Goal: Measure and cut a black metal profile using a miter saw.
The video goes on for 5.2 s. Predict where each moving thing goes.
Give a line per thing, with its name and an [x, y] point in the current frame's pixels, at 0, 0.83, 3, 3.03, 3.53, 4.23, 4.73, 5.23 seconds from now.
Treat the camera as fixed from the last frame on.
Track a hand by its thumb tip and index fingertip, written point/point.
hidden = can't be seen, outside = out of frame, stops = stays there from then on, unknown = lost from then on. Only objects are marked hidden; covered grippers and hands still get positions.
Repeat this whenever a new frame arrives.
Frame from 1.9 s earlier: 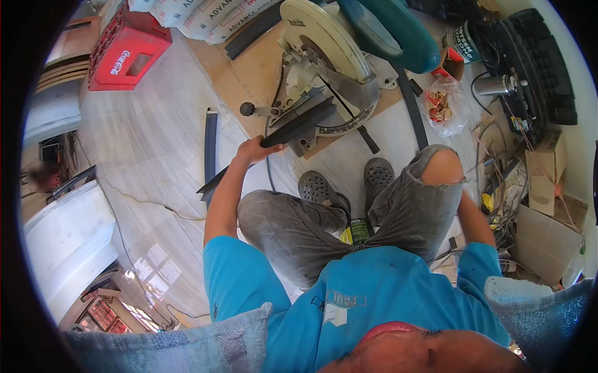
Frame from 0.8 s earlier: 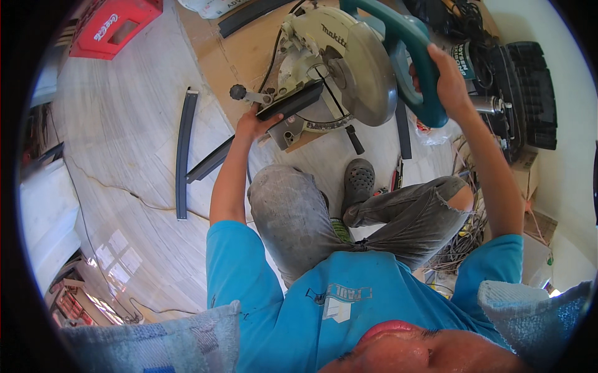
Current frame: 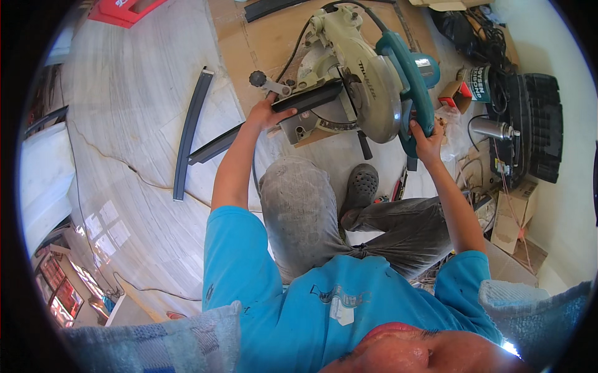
black metal profile with mitered ends: [268, 113] [269, 114] [268, 112] [268, 112] [269, 112] [267, 113] [267, 114] [255, 117]
left hand: [294, 113]/[279, 97] [297, 113]/[279, 93] [297, 113]/[279, 92] [297, 112]/[279, 92] [297, 113]/[280, 94] [296, 112]/[277, 96] [296, 113]/[277, 93] [278, 122]/[261, 109]
right hand: [411, 122]/[413, 115] [411, 122]/[413, 115] [412, 120]/[414, 116] [412, 120]/[413, 117] [407, 123]/[408, 122] [411, 120]/[412, 119] [408, 122]/[409, 122] [423, 92]/[425, 93]

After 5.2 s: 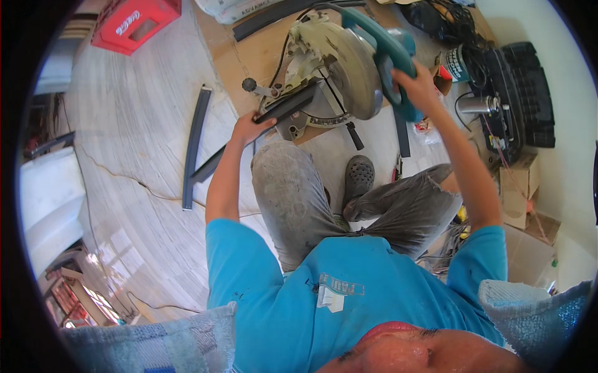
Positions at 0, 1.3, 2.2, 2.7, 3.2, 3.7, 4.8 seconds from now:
black metal profile with mitered ends: [255, 125] [286, 170] [324, 215] [324, 215] [320, 213] [302, 209] [345, 231]
Makita miter saw: [338, 73] [357, 75] stops
green and red tape measure: hidden [370, 192] [362, 271] [466, 242] [462, 229] [440, 233] [454, 243]
red pencil: hidden [383, 179] hidden hidden hidden hidden [444, 248]
left hand: [274, 124]/[259, 116] [308, 241]/[283, 192] [388, 293]/[390, 271] [188, 252]/[185, 242] [175, 235]/[172, 225] [161, 235]/[161, 225] [275, 257]/[252, 227]
right hand: [392, 73]/[395, 75] [370, 199]/[377, 187] [400, 306]/[397, 277] [459, 237]/[459, 230] [458, 227]/[463, 225] [454, 231]/[459, 230] [451, 244]/[441, 244]

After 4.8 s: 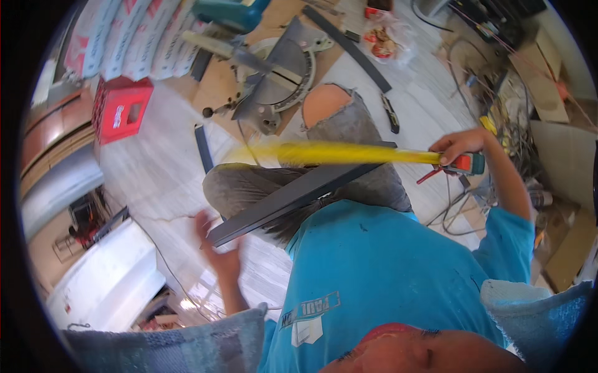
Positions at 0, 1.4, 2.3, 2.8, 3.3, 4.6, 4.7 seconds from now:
black metal profile with mitered ends: [294, 194] [243, 129] [246, 122] [247, 121] [246, 121] [250, 120] [244, 127]
Makita miter saw: [262, 67] [244, 57] [259, 58] [261, 57] [266, 54] [269, 63] [260, 70]
red pencil: [429, 175] hidden hidden hidden [358, 114] stops
left hand: [231, 233]/[199, 215] [251, 129]/[242, 128] [254, 119]/[245, 115] [254, 118]/[244, 111] [254, 118]/[245, 111] [257, 117]/[251, 111] [252, 121]/[245, 116]
right hand: [442, 167]/[437, 171] [317, 105]/[322, 107] [322, 104]/[328, 102] [322, 102]/[328, 107] [309, 115]/[309, 123] [285, 132]/[287, 133] [282, 136]/[285, 136]

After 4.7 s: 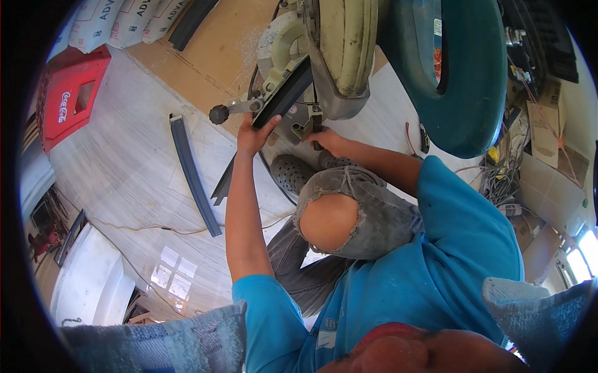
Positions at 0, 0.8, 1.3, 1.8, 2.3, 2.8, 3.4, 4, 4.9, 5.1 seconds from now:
black metal profile with mitered ends: [262, 121] [267, 114] [268, 127] [252, 133] [268, 113] [266, 115] [263, 121] [260, 125] stops
Makita miter saw: [344, 61] [354, 56] [336, 43] [336, 43] [356, 30] [357, 32] [356, 42] stops
left hand: [279, 117]/[262, 104] [283, 113]/[265, 102] [298, 115]/[272, 104] [280, 113]/[253, 101] [291, 107]/[263, 89] [291, 107]/[261, 90] [291, 108]/[263, 97] stops
right hand: [308, 137]/[309, 136] [308, 132]/[311, 134] [352, 125]/[346, 119] [524, 65]/[505, 43] outside outside [491, 1]/[448, 11] [411, 92]/[418, 72] [396, 109]/[405, 89] [397, 107]/[406, 88]

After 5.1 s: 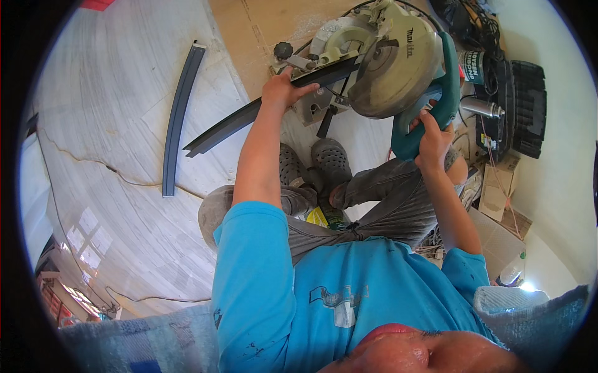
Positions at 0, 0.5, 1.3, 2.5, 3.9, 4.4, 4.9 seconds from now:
right hand: [423, 110]/[429, 102] [422, 110]/[428, 102] [431, 107]/[436, 97] [401, 117]/[409, 109] [448, 97]/[447, 91] [425, 109]/[427, 103] [421, 111]/[424, 105]

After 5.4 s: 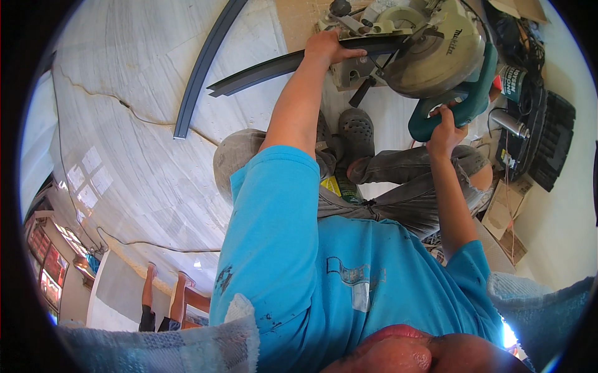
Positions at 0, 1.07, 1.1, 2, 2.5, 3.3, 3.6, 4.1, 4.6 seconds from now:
Makita miter saw: [420, 54] [429, 53] [432, 53] [428, 54] [421, 53] [426, 54] [433, 52] [426, 55] [419, 54]
right hand: [444, 105]/[450, 102] [467, 103]/[471, 100] [473, 102]/[477, 99] [465, 104]/[468, 100] [443, 104]/[449, 101] [461, 103]/[466, 100] [486, 102]/[486, 98] [465, 104]/[468, 100] [441, 105]/[447, 103]

